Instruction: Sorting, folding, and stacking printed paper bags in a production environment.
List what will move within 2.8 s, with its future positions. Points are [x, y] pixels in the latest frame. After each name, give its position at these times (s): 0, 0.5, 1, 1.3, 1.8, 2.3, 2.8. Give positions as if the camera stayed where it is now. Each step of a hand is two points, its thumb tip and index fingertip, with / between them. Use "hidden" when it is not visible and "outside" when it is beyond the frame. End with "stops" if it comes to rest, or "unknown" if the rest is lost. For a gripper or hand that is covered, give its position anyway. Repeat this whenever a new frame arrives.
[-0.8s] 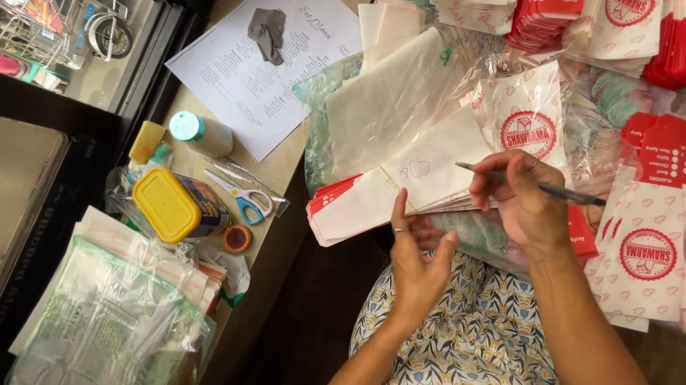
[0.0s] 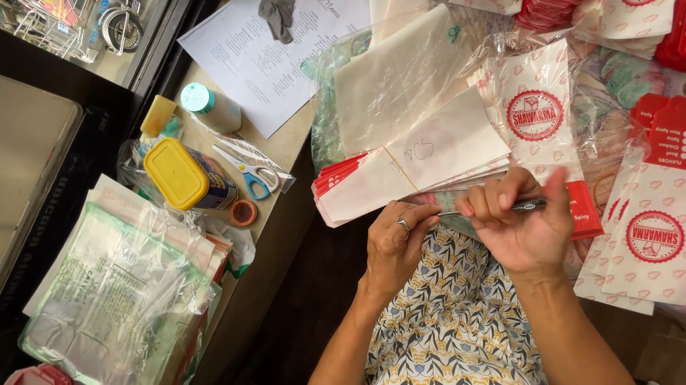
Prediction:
black pen: [491, 209] [471, 202] [480, 212] [471, 181] [433, 182] [454, 182] [438, 179]
left hand: [438, 217]/[437, 209] [426, 215]/[423, 209] [422, 206]/[423, 201] [356, 191]/[301, 175] [354, 196]/[325, 180] stops
right hand: [556, 167]/[507, 208] [558, 157]/[472, 192] [476, 206]/[421, 188] [432, 173]/[430, 171] [404, 174]/[405, 169] [419, 180]/[419, 177] [411, 173]/[407, 175]

